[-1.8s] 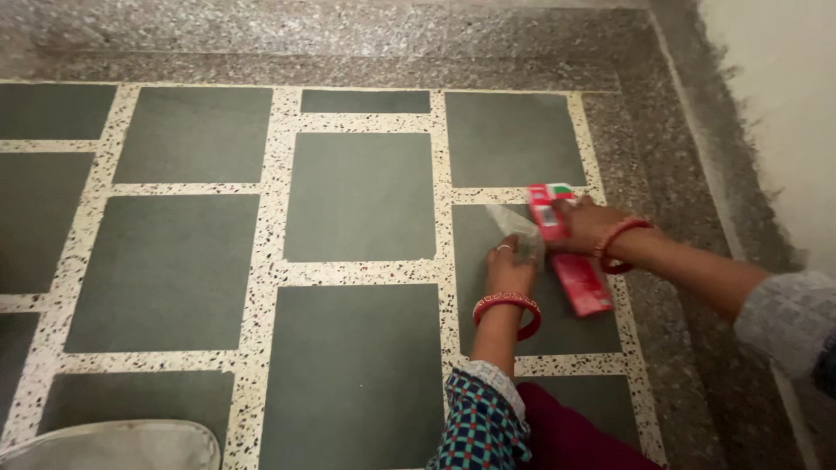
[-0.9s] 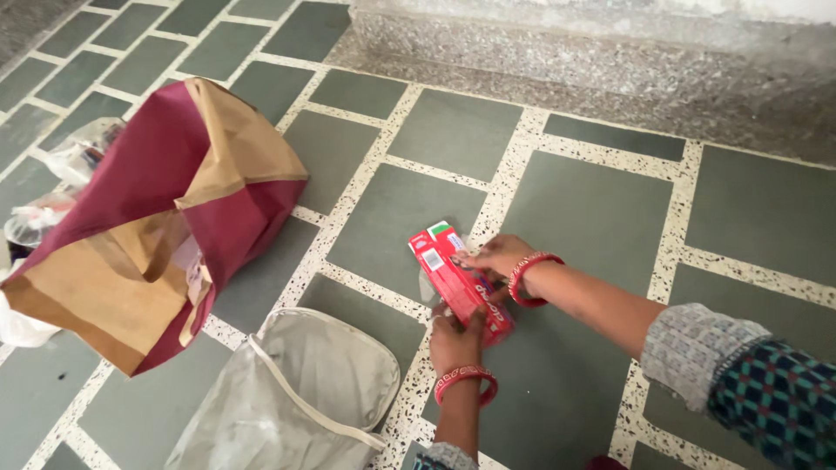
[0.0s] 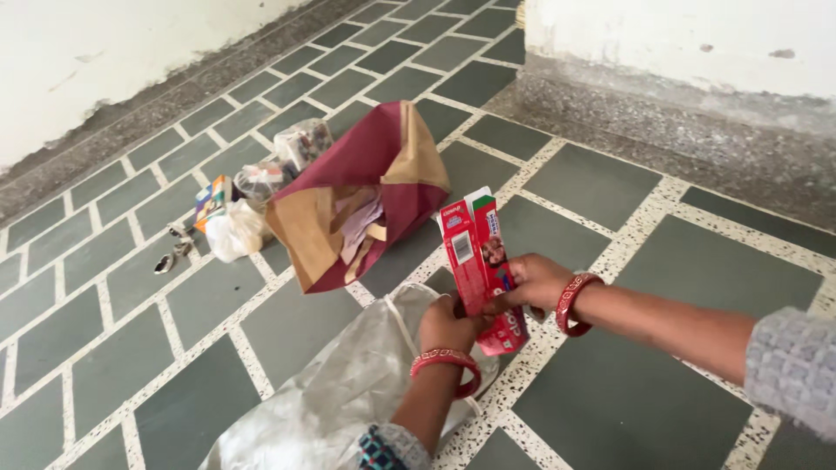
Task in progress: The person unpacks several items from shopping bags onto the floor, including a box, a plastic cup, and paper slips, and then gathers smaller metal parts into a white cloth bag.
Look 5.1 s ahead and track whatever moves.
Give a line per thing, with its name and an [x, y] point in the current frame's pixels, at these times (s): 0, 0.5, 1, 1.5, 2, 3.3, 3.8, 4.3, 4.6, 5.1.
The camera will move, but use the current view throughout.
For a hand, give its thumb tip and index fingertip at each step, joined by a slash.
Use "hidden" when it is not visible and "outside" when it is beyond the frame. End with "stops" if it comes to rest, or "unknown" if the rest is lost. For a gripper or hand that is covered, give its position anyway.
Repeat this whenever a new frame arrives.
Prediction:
red toothpaste box: [482, 270] [447, 269] [449, 284] [469, 372] [442, 378] hidden hidden hidden hidden hidden
white cloth bag: [346, 392] [346, 392] [346, 392] [328, 412] [330, 424] [307, 446] [315, 423] [301, 444] [283, 455] [356, 353]
crumpled clear plastic piece: [561, 288] [561, 288] [561, 288] [561, 288] [561, 288] [561, 288] [547, 301] hidden hidden hidden
left hand: [486, 318]/[473, 301] [461, 322]/[451, 327] [445, 339]/[427, 344] [442, 424]/[437, 394] [452, 458]/[445, 440] [463, 435]/[450, 415] [459, 381]/[461, 371] [410, 415]/[414, 403] [406, 413]/[406, 411] [410, 362]/[421, 337]
right hand: [490, 310]/[490, 302] [450, 295]/[455, 297] [453, 308]/[457, 303] [472, 369]/[469, 362] [407, 360]/[403, 363] [441, 342]/[433, 333] [537, 334]/[527, 302] [489, 344]/[477, 333] [405, 375]/[385, 367] [426, 307]/[422, 305]

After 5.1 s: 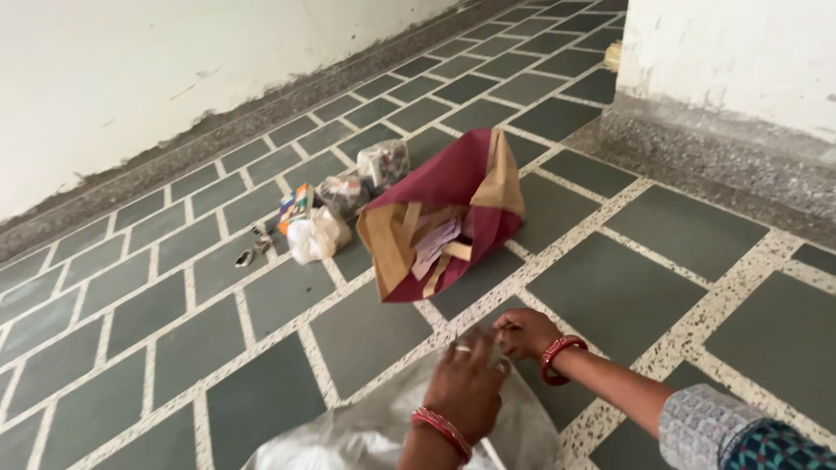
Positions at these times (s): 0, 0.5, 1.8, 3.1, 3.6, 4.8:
maroon and tan tote bag: [441, 211] [454, 202] [525, 296] [474, 169] [457, 156] [246, 329]
left hand: [492, 389]/[503, 365] [527, 298]/[490, 287] [432, 274]/[412, 304] [359, 151]/[334, 117] [336, 66]/[309, 29] [148, 311]/[105, 262]
right hand: [499, 334]/[494, 331] [527, 272]/[519, 291] [549, 171]/[580, 178] outside/[575, 28] outside/[585, 2] [382, 293]/[390, 254]

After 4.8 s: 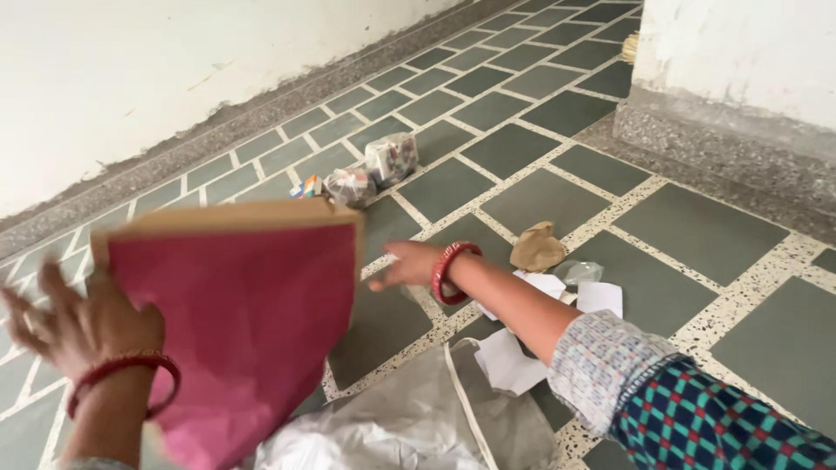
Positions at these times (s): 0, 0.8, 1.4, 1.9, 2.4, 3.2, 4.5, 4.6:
white cloth bag: [398, 418] [398, 418] [398, 418] [390, 445] [351, 465] outside [285, 371] [278, 367]
maroon and tan tote bag: [229, 320] [206, 344] stops
folded white paper slip: [509, 362] [509, 362] [509, 362] [505, 354] [499, 416] stops
crushed clear plastic cup: hidden [588, 397] [604, 415] [535, 411] hidden hidden hidden hidden
left hand: [133, 298]/[90, 248] [492, 303]/[476, 290] [576, 380]/[561, 369] [493, 379]/[490, 370] [414, 406]/[425, 381] [410, 412]/[419, 393] [138, 350]/[162, 330] [116, 339]/[144, 321]
right hand: [373, 289]/[384, 250] [503, 302]/[479, 284] [596, 414]/[571, 381] [523, 408]/[510, 373] [452, 421]/[447, 394] [477, 411]/[492, 420] [339, 190]/[349, 196] [345, 172]/[366, 190]

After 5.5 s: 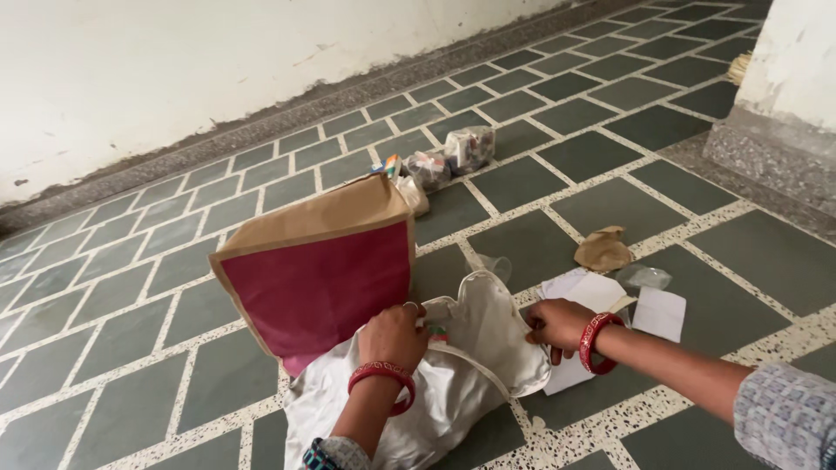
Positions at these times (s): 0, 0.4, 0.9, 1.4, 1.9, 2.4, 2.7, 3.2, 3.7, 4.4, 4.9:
white cloth bag: [418, 385] [424, 387] [411, 379] [405, 381] [405, 381] [405, 381] [405, 381] [405, 381] [396, 391] [398, 392] [411, 379]
folded white paper slip: [567, 372] [567, 372] [567, 372] [587, 345] [595, 375] [572, 341] [570, 314] [563, 316] [517, 334] hidden hidden
left hand: [424, 328]/[421, 315] [443, 333]/[434, 315] [484, 311]/[462, 273] [588, 424]/[584, 392] [600, 432]/[591, 407] [535, 334]/[528, 322] [539, 330]/[527, 319] [544, 381]/[523, 347] [502, 383]/[504, 381] [499, 400]/[508, 389] [552, 383]/[549, 375]
right hand: [529, 337]/[530, 335] [544, 349]/[541, 340] [608, 362]/[599, 355] [620, 407]/[611, 400] [606, 417]/[602, 396] [578, 367]/[580, 357] [578, 321]/[574, 319] [577, 316]/[571, 310] [517, 337]/[513, 338] [503, 387]/[506, 381] [575, 330]/[576, 329]

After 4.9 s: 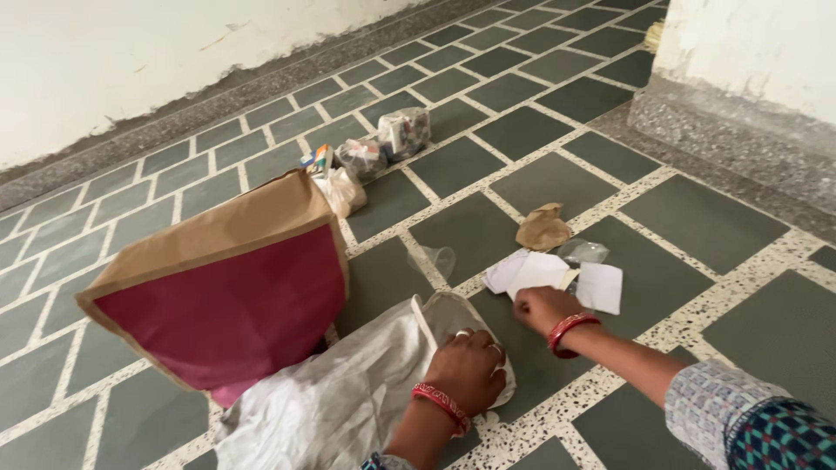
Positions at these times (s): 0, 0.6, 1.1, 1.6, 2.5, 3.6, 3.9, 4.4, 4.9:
white cloth bag: [359, 392] [359, 392] [359, 392] [361, 398] [364, 391] [343, 412] [305, 376] [329, 335] [362, 336]
crushed clear plastic cup: [562, 308] [562, 308] [551, 322] hidden hidden hidden hidden hidden hidden
left hand: [500, 376]/[497, 366] [575, 348]/[543, 331] [534, 349]/[527, 333] [468, 341]/[448, 325] [491, 327]/[465, 327] [432, 408]/[426, 384] [394, 379]/[370, 330] [308, 325]/[297, 297] [324, 380]/[320, 372]
right hand: [520, 313]/[522, 311] [577, 312]/[593, 291] [571, 311]/[573, 315] [492, 316]/[490, 321] [481, 338]/[477, 344] [459, 363]/[464, 351] [390, 309]/[391, 292] [268, 221]/[241, 216] [294, 239]/[252, 235]

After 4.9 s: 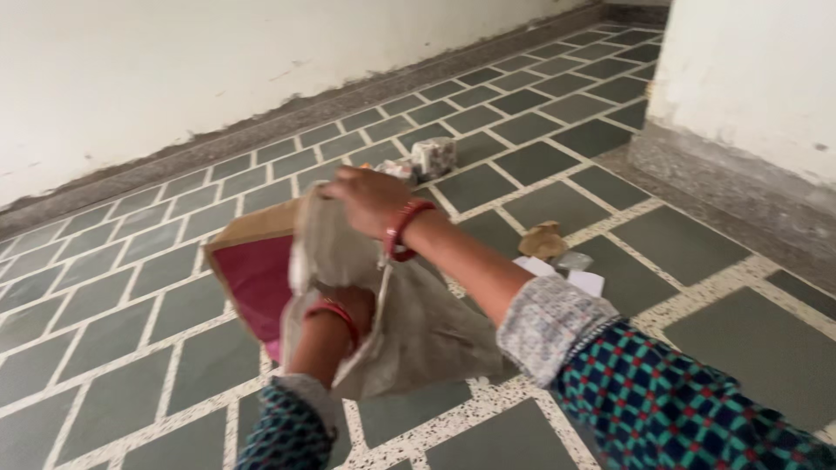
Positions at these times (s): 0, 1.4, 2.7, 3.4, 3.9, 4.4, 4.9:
white cloth bag: [392, 307] [393, 303] [363, 402] [346, 399] stops
large cream folded paper: [536, 268] [536, 268] [536, 268] [536, 268] [546, 269] [540, 287] [501, 289]
left hand: [365, 318]/[362, 315] [380, 340]/[379, 317] [448, 402]/[449, 395] [523, 327]/[519, 310] [542, 303]/[520, 297] [530, 315]/[521, 312] [483, 313]/[482, 312]
right hand: [360, 204]/[331, 200] [356, 183]/[323, 172] [505, 352]/[487, 352] [587, 291]/[579, 288] [584, 314]/[573, 291] [572, 320]/[558, 306] [522, 293]/[538, 287]

